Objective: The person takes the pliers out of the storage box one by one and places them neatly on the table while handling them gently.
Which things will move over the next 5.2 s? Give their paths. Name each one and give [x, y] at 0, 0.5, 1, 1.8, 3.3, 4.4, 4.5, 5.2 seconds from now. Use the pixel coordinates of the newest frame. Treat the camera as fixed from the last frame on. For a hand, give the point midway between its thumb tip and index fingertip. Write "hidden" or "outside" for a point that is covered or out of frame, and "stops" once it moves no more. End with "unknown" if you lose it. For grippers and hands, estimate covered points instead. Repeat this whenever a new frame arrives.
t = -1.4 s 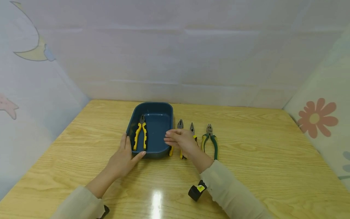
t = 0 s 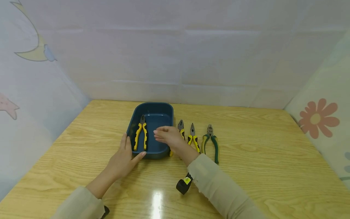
right hand: [158, 130] [155, 130] [151, 133] [150, 134] [145, 140] stops

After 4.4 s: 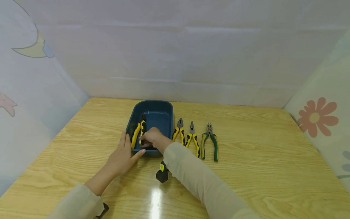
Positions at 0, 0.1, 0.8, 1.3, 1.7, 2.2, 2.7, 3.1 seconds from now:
yellow and black combination pliers: [141, 127] [141, 126] [143, 126] [143, 126] [144, 123] [147, 120] [150, 119] [152, 122]
right hand: [143, 140] [143, 140] [144, 138] [144, 137] [146, 135] [151, 132] [156, 133] [159, 139]

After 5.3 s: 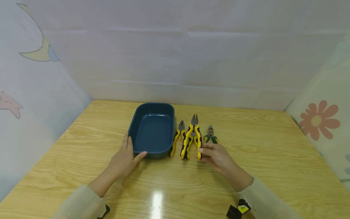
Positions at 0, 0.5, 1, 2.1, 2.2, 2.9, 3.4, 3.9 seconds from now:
yellow and black combination pliers: [193, 132] [199, 135] [208, 137] [226, 141] [227, 141] [232, 143] stops
right hand: [202, 150] [208, 153] [217, 154] [235, 155] [237, 156] [241, 159] [240, 158] [243, 161]

